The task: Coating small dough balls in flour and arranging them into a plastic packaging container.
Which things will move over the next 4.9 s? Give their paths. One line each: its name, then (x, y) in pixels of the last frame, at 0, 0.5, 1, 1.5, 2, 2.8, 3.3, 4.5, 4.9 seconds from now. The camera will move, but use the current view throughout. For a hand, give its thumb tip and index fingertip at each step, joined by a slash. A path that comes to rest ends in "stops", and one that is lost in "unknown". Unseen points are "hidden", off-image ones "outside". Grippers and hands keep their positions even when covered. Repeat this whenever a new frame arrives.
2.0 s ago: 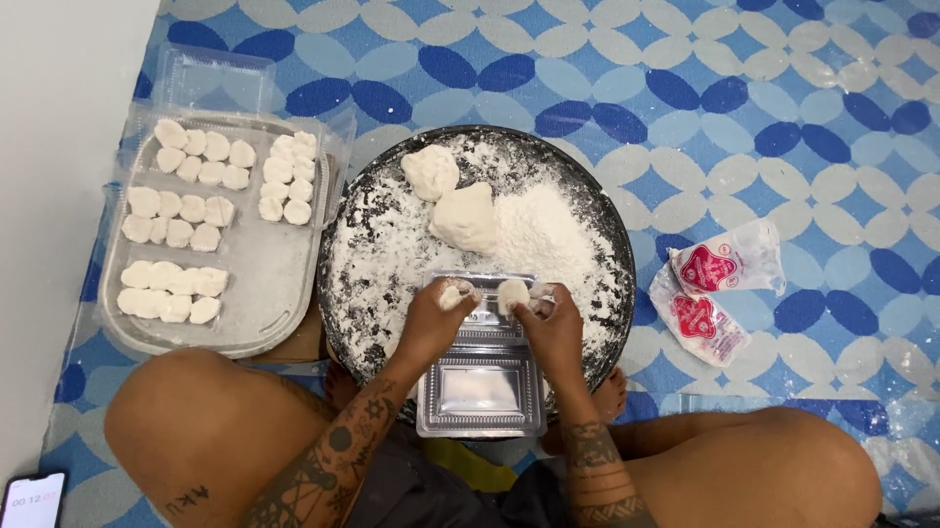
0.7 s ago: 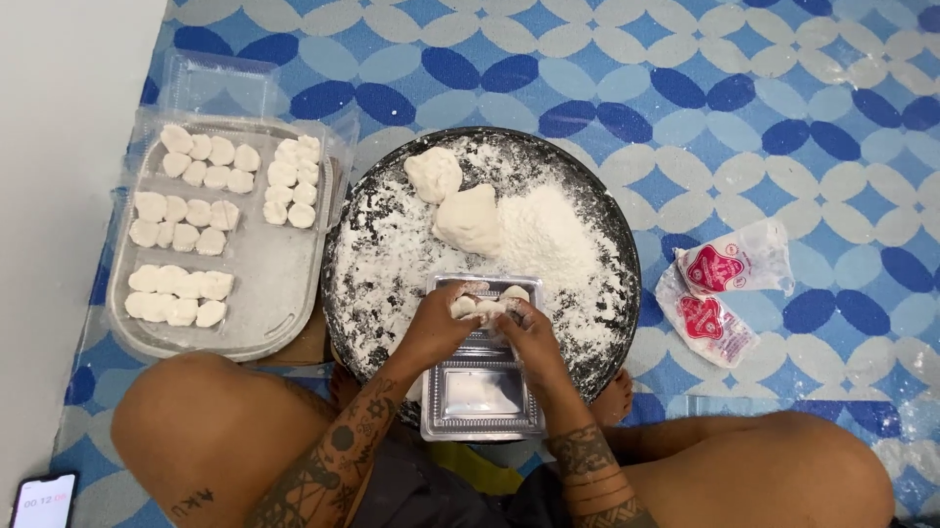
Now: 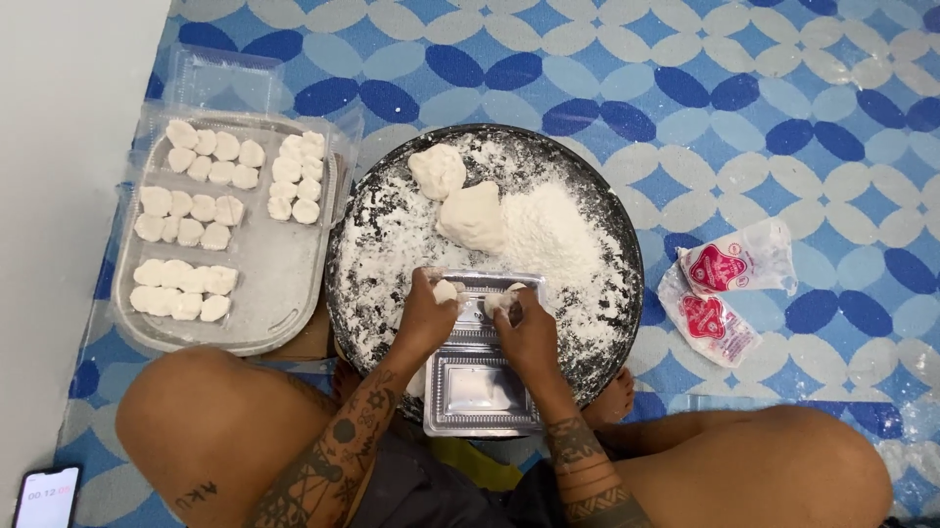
small white dough ball: (445, 292) (464, 302) (470, 292) (492, 305) (488, 303) (484, 302) (472, 298) (469, 295) hidden
small white dough ball: hidden hidden hidden hidden hidden hidden hidden (453, 303) (501, 294)
left hand: (454, 306)/(435, 280) (460, 313)/(467, 288) (460, 305)/(455, 282) (469, 313)/(466, 292) (470, 312)/(467, 294) (467, 298)/(468, 305) (454, 295)/(438, 270) (452, 316)/(447, 288) (491, 305)/(482, 279)
right hand: (493, 314)/(503, 306) (483, 311)/(476, 296) (492, 326)/(491, 303) (499, 315)/(494, 308) (499, 312)/(494, 308) (482, 327)/(487, 297) (491, 315)/(497, 294) (469, 328)/(466, 312) (514, 304)/(504, 299)

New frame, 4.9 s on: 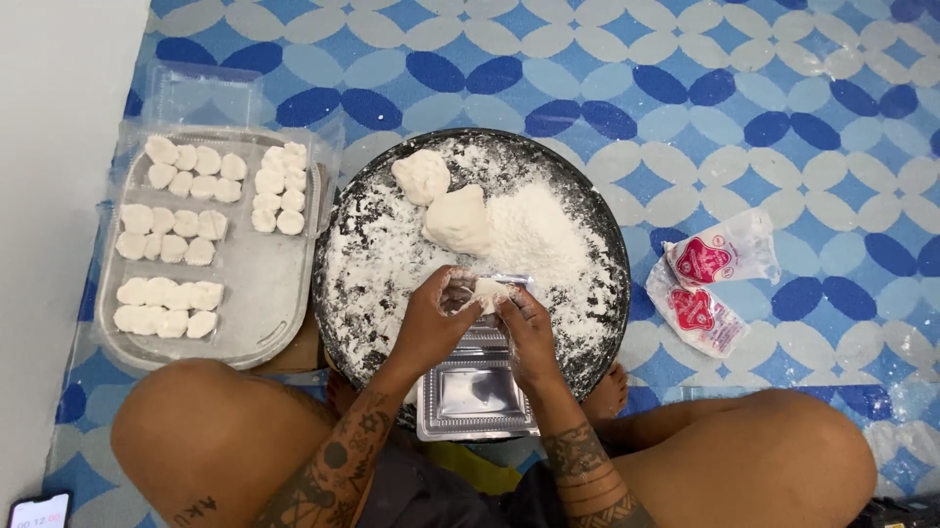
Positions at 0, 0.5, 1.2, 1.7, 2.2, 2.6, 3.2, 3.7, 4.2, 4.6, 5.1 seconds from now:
clear plastic clamshell container: (477, 356) (477, 356) (477, 356) (477, 356) (477, 356) (477, 356) (477, 356) (477, 356) (481, 352) (478, 352) (407, 326)
small white dough ball: hidden hidden hidden hidden (465, 295) (465, 298) (473, 296) (414, 272) stops
small white dough ball: (489, 295) (489, 281) (483, 289) (475, 293) (448, 299) (448, 302) (458, 300) (427, 286) (390, 269) stops
left hand: (479, 306)/(469, 280) (472, 295)/(464, 271) (473, 314)/(469, 283) (465, 295)/(465, 284) (438, 300)/(433, 287) (445, 324)/(441, 295) (454, 314)/(449, 298) (461, 323)/(459, 303) (428, 353)/(411, 353) (428, 353)/(415, 331) (364, 315)/(345, 294)
right hand: (502, 304)/(492, 299) (493, 305)/(494, 287) (503, 305)/(497, 296) (498, 304)/(492, 290) (467, 323)/(460, 307) (462, 316)/(472, 296) (479, 308)/(488, 300) (493, 312)/(498, 304) (510, 342)/(532, 340) (516, 344)/(530, 348) (496, 358)/(496, 345)

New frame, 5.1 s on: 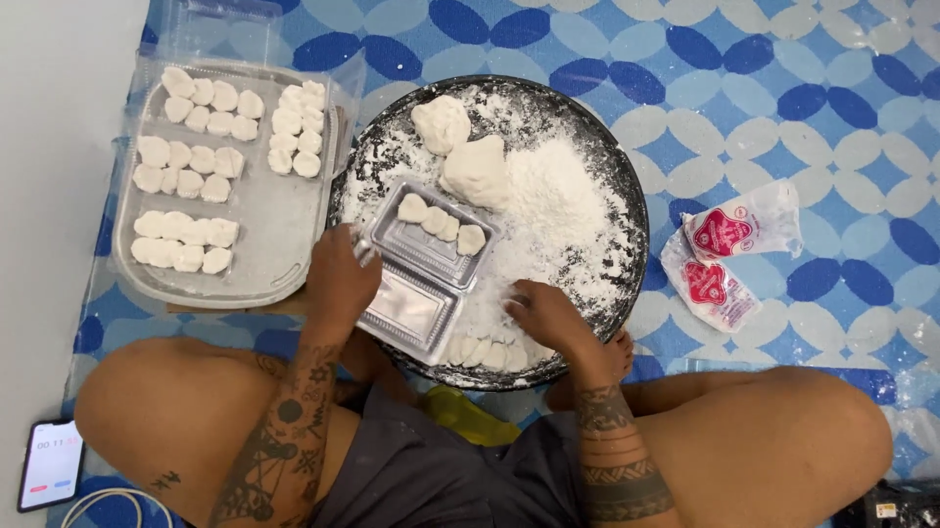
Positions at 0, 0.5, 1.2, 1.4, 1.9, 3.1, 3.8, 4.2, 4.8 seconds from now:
clear plastic clamshell container: (419, 273) (412, 269) (391, 244) (391, 244) (393, 240) (475, 319) (466, 309) (470, 302) (470, 302)
small white dough ball: hidden hidden hidden hidden hidden hidden hidden (567, 258) (508, 263)
small white dough ball: hidden hidden hidden hidden hidden hidden hidden (482, 267) (471, 284)
left hand: (377, 257)/(358, 237) (418, 278)/(398, 251) (388, 337)/(397, 316) (389, 331)/(394, 316) (405, 330)/(415, 312) (448, 308)/(451, 281) (483, 308)/(476, 282) (492, 279)/(482, 253) (471, 294)/(471, 279)
right hand: (506, 309)/(506, 298) (515, 341)/(512, 328) (434, 345)/(419, 324) (414, 355)/(407, 338) (524, 340)/(514, 320) (555, 324)/(555, 303) (555, 298)/(553, 275) (547, 296)/(552, 280) (499, 292)/(498, 276)

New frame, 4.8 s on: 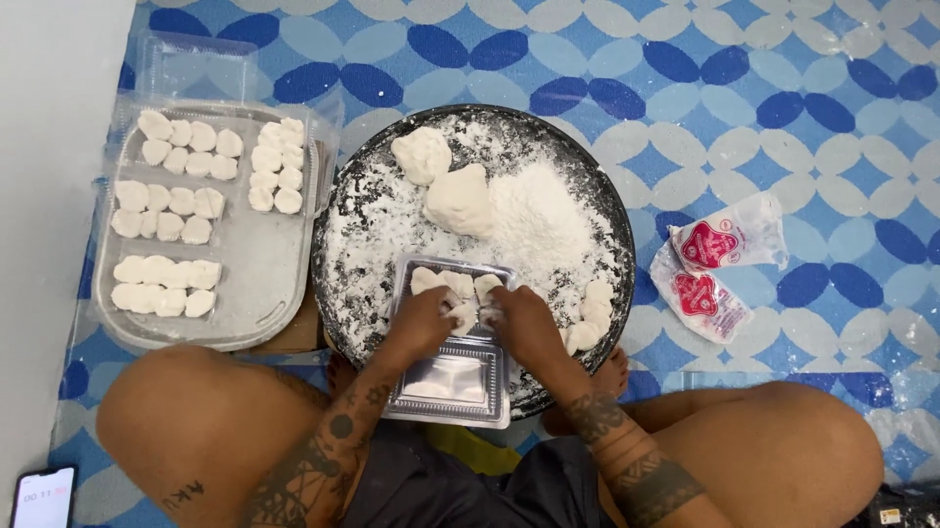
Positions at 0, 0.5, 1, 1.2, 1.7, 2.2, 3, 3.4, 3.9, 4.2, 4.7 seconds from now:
small white dough ball: hidden hidden (549, 319) (520, 303) (505, 313) (500, 311) stops
small white dough ball: hidden hidden hidden hidden hidden hidden hidden (547, 323) (469, 303) (444, 313) (441, 312)
small white dough ball: (461, 315) (480, 312) (485, 311) (477, 306) (455, 296) (462, 311) hidden hidden hidden (419, 295) hidden
left hand: (461, 325)/(461, 310) (475, 325)/(469, 316) (487, 322)/(479, 301) (511, 314)/(497, 296) (458, 307)/(460, 296) (448, 325)/(460, 300) (453, 327)/(460, 329) (461, 344)/(463, 343) (469, 307)/(467, 299) (419, 300)/(424, 281) (420, 314)/(428, 301)
right hand: (490, 322)/(488, 306) (529, 305)/(524, 293) (550, 335)/(551, 316) (526, 318)/(526, 300) (504, 321)/(511, 310) (514, 314)/(510, 303) (559, 359)/(551, 328) (547, 340)/(543, 324) (472, 320)/(479, 290) (463, 323)/(453, 308) (484, 324)/(476, 309)

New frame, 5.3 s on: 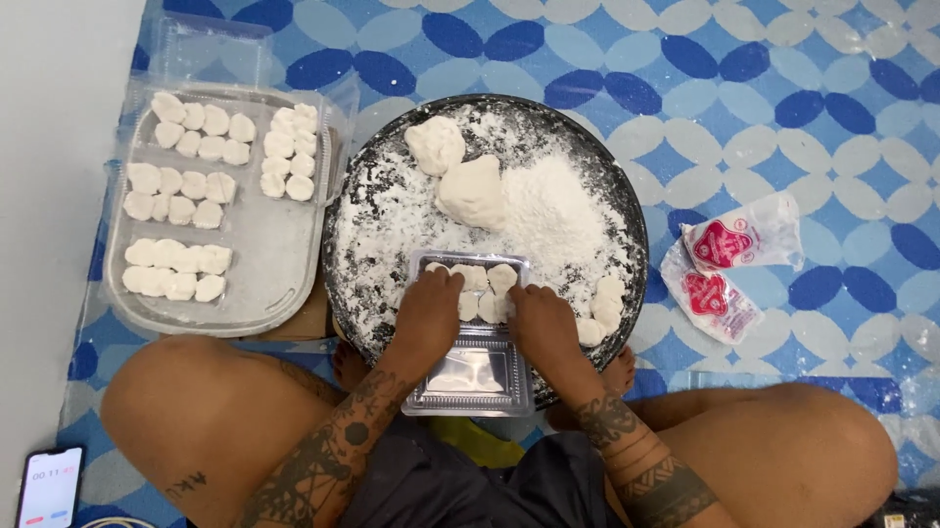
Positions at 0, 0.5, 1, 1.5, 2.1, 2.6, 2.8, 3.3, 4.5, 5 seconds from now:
clear plastic clamshell container: (468, 331) (468, 331) (470, 331) (468, 328) (480, 337) (442, 320) (424, 330) (284, 299) (272, 257) (272, 257)
small white dough ball: (502, 277) (502, 277) (502, 277) (502, 277) (515, 285) (460, 249) (440, 270) (284, 254) (254, 224) (254, 224)
small white dough ball: (476, 277) (476, 277) (476, 277) (476, 277) (489, 286) (436, 257) (416, 277) (272, 276) (257, 249) (257, 249)
small white dough ball: (461, 276) (461, 276) (461, 276) (461, 276) (473, 285) (420, 262) (402, 281) (264, 289) (255, 262) (255, 262)
small white dough ball: (436, 270) (436, 270) (436, 270) (436, 270) (451, 285) (396, 272) (379, 291) (255, 312) (254, 288) (254, 288)
small white dough ball: (488, 307) (488, 307) (488, 307) (488, 307) (503, 317) (452, 286) (434, 305) (304, 283) (285, 238) (285, 238)
small white dough ball: (505, 308) (505, 308) (505, 308) (505, 308) (523, 314) (474, 277) (457, 295) (314, 263) (284, 220) (284, 220)
small white dough ball: (467, 305) (467, 305) (467, 305) (467, 305) (477, 315) (430, 294) (411, 311) (290, 305) (283, 262) (283, 262)
small white dough ball: hidden hidden (436, 303) (436, 303) (450, 315) (403, 302) (384, 319) (278, 330) (282, 289) (282, 289)
floury white dough piece: hidden hidden hidden hidden hidden hidden hidden hidden (571, 326) (561, 309)
left hand: (451, 305)/(458, 292) (457, 298)/(463, 289) (422, 285)/(414, 254) (427, 279)/(414, 249) (448, 272)/(447, 263) (379, 257)/(387, 248) (356, 277)/(362, 265) (233, 314)/(211, 306) (419, 261)/(406, 235) (540, 329)/(545, 293)
right hand: (517, 320)/(513, 303) (521, 299)/(534, 268) (528, 283)/(531, 258) (525, 268)/(522, 259) (542, 270)/(553, 263) (496, 304)/(499, 276) (480, 335)/(483, 297) (361, 307)/(366, 277) (569, 336)/(575, 320) (567, 321)/(572, 302)

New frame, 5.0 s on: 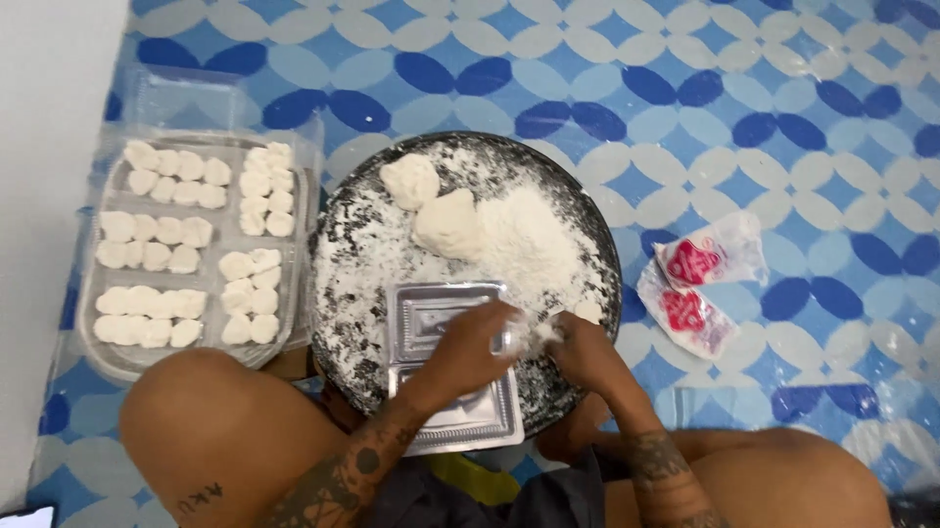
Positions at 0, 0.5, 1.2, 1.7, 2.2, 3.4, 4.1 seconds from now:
floury white dough piece: (540, 333) (486, 287) (482, 286) (487, 295) (476, 308) (484, 287) (482, 294)
left hand: (519, 355)/(524, 320) (471, 302)/(477, 288) (461, 298)/(456, 289) (405, 257)/(413, 267) (433, 269)/(445, 273) (464, 294)/(462, 283) (482, 311)/(476, 298)
right hand: (547, 345)/(552, 325) (499, 305)/(497, 278) (486, 292)/(481, 282) (493, 291)/(495, 266) (479, 313)/(486, 282) (491, 302)/(495, 272) (493, 296)/(480, 292)

